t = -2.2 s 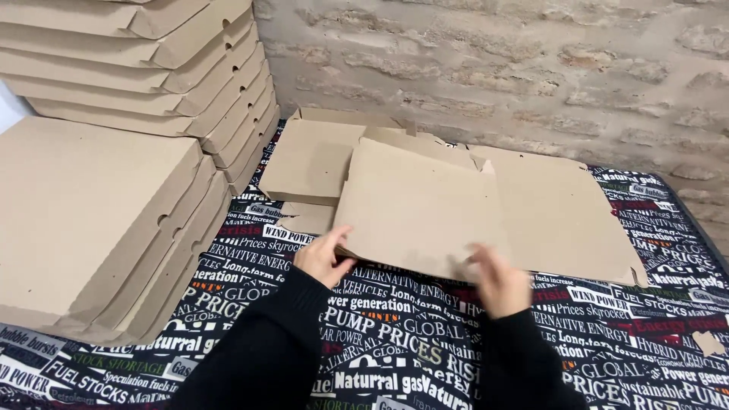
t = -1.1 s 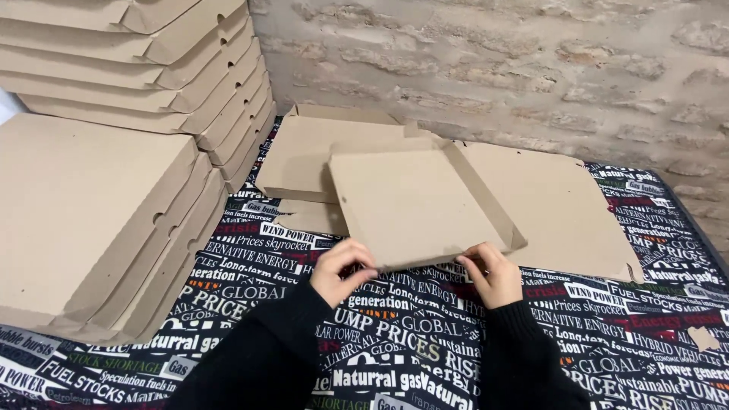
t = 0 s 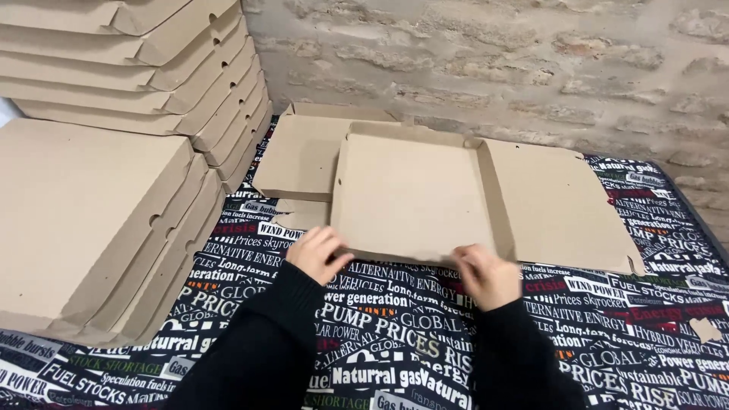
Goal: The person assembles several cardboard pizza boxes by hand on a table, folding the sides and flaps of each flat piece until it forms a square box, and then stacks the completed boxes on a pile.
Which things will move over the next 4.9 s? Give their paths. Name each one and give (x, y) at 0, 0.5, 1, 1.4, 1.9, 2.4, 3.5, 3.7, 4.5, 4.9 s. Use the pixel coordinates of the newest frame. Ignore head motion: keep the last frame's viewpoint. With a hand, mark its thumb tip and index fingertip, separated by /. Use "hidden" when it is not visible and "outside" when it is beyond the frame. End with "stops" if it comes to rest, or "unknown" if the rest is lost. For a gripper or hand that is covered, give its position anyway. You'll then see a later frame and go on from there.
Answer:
cardboard pizza box lid: (417, 196) (408, 212) (426, 202) (425, 203) (418, 196) (500, 212) (496, 114) (411, 163) (390, 211) (389, 207)
cardboard pizza box base: (313, 150) (313, 150) (313, 150) (313, 150) (313, 150) (313, 150) (363, 214) (326, 222) hidden hidden
left hand: (351, 257)/(345, 249) (346, 254)/(347, 233) (379, 278)/(370, 276) (376, 272)/(373, 274) (374, 267)/(368, 267) (322, 221)/(317, 181) (313, 264)/(311, 260) (317, 267)/(314, 262) (317, 268)/(298, 253) (308, 266)/(312, 231)
right hand: (455, 261)/(455, 258) (469, 265)/(463, 258) (447, 262)/(454, 256) (441, 263)/(441, 262) (487, 238)/(548, 224) (541, 241)/(533, 242) (479, 173)/(497, 157) (415, 199)/(422, 168) (370, 273)/(354, 245) (395, 273)/(381, 257)

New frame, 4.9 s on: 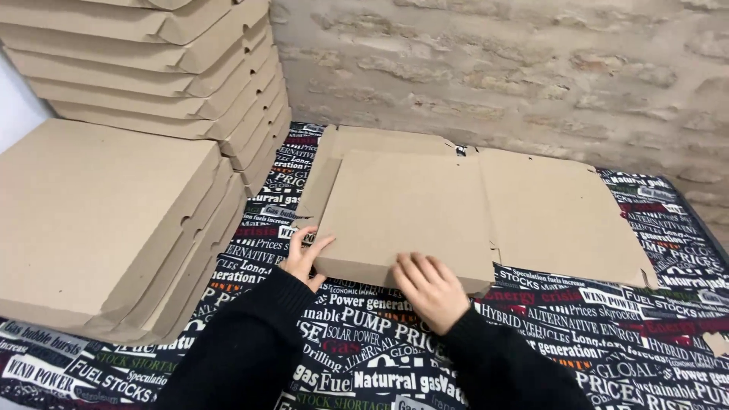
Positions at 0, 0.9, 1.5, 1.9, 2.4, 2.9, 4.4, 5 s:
cardboard pizza box lid: (406, 214) (412, 213) (406, 212) (403, 214) (424, 251) (430, 271) (409, 284) (405, 284)
left hand: (323, 269)/(329, 236) (344, 285)/(335, 237) (335, 279)/(335, 239) (326, 263)/(331, 244) (321, 288)/(324, 235) (332, 289)/(339, 244) (365, 188)/(365, 192) (355, 188)/(349, 182)
right hand: (410, 278)/(397, 263) (483, 295)/(491, 262) (477, 288)/(487, 252) (473, 285)/(486, 271) (509, 233)/(512, 217) (516, 224)/(517, 204) (491, 222)/(488, 222) (482, 216)/(483, 218)

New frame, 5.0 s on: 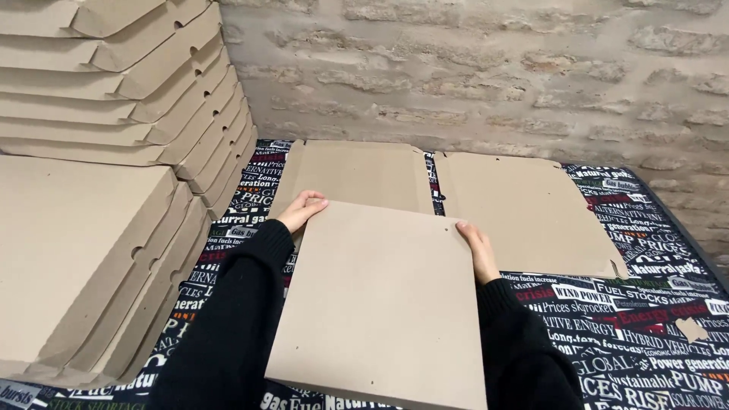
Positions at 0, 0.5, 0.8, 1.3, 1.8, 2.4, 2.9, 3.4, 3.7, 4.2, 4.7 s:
cardboard pizza box lid: (382, 294) (384, 300) (381, 303) (385, 300) (382, 305) (399, 276) (312, 246) outside (5, 249) (26, 234) (28, 229)
left hand: (326, 201)/(321, 195) (332, 209)/(329, 204) (328, 217)/(322, 213) (318, 216)/(320, 217) (327, 227)/(309, 221) (331, 271)/(316, 239) (188, 285)/(193, 253) outside outside outside outside
right hand: (448, 219)/(453, 221) (462, 220)/(455, 226) (449, 226)/(447, 227) (457, 223)/(454, 222) (448, 225)/(448, 224) (474, 215)/(472, 216) (468, 199)/(453, 194) (441, 230)/(453, 220) (439, 234)/(449, 223) (435, 236)/(438, 225) (425, 242)/(430, 229)

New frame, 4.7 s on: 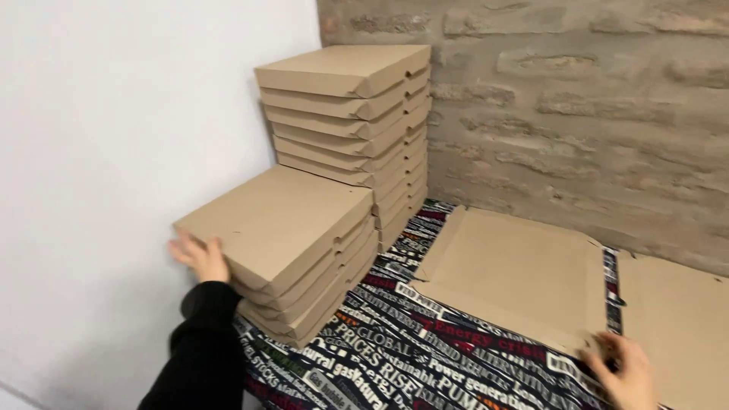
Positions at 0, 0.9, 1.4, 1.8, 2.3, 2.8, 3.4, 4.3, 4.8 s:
cardboard pizza box base: (518, 271) (518, 271) (524, 270) (525, 269) (525, 268) (524, 268) (509, 196) (570, 322) (583, 314)
left hand: (212, 240)/(188, 230) (537, 342)/(529, 304) (560, 353)/(547, 307) (562, 339)/(547, 308) (549, 322)/(549, 315) (509, 321)/(529, 309) (463, 233)/(476, 221) (452, 293)/(462, 279) (467, 324)/(471, 321)
right hand: (590, 347)/(600, 334) (581, 355)/(604, 330) (642, 341)/(634, 324) (620, 350)/(635, 324) (619, 341)/(627, 325) (613, 350)/(621, 329) (593, 354)/(592, 334) (566, 387)/(560, 389) (569, 377)/(572, 382)

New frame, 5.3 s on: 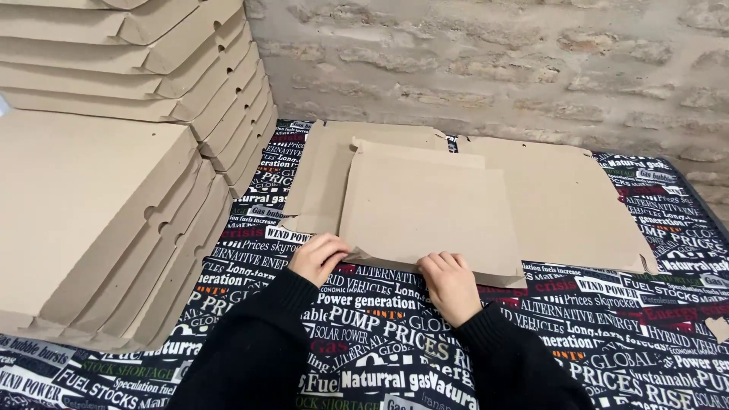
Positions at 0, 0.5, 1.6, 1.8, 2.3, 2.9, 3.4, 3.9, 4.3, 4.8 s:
cardboard pizza box base: (433, 212) (432, 210) (417, 209) (417, 205) (429, 209) (409, 205) (422, 224) (432, 219) (406, 213) (436, 213)
left hand: (344, 251)/(348, 250) (349, 256)/(352, 256) (369, 285)/(358, 277) (368, 277)/(366, 273) (359, 258)/(356, 256) (341, 248)/(340, 225) (367, 297)/(357, 271) (376, 294)/(369, 286) (324, 246)/(328, 240) (376, 303)/(382, 277)
right hand: (420, 270)/(420, 272) (418, 269)/(419, 272) (425, 289)/(414, 264) (437, 263)/(438, 261) (426, 268)/(425, 268) (441, 279)/(445, 275) (423, 310)/(405, 282) (407, 287)/(416, 289) (509, 258)/(482, 245) (427, 275)/(431, 272)

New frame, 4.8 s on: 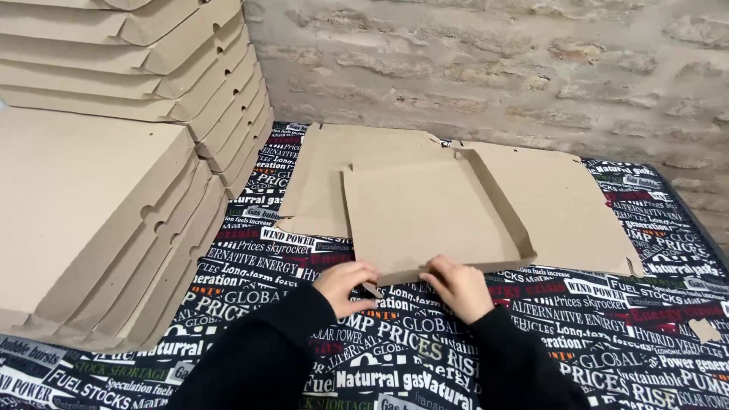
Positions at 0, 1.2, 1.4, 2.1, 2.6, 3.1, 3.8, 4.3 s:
cardboard pizza box base: (433, 216) (409, 209) (376, 186) (367, 164) stops
cardboard pizza box lid: (552, 205) (552, 205) (552, 205) (552, 205) (552, 207) (568, 206) (581, 185) (485, 114)
left hand: (373, 304)/(379, 279) (353, 272)/(348, 265) (327, 252)/(320, 246) (310, 211)/(302, 199) (458, 255)/(468, 244) (477, 264)/(497, 240) (504, 199)/(516, 191) (367, 173)/(345, 152)
right hand: (423, 277)/(428, 274) (443, 260)/(445, 249) (510, 233)/(520, 222) (564, 245)/(567, 245) (559, 243)/(556, 243) (556, 241)/(552, 240) (550, 245)/(547, 254) (471, 250)/(531, 231)

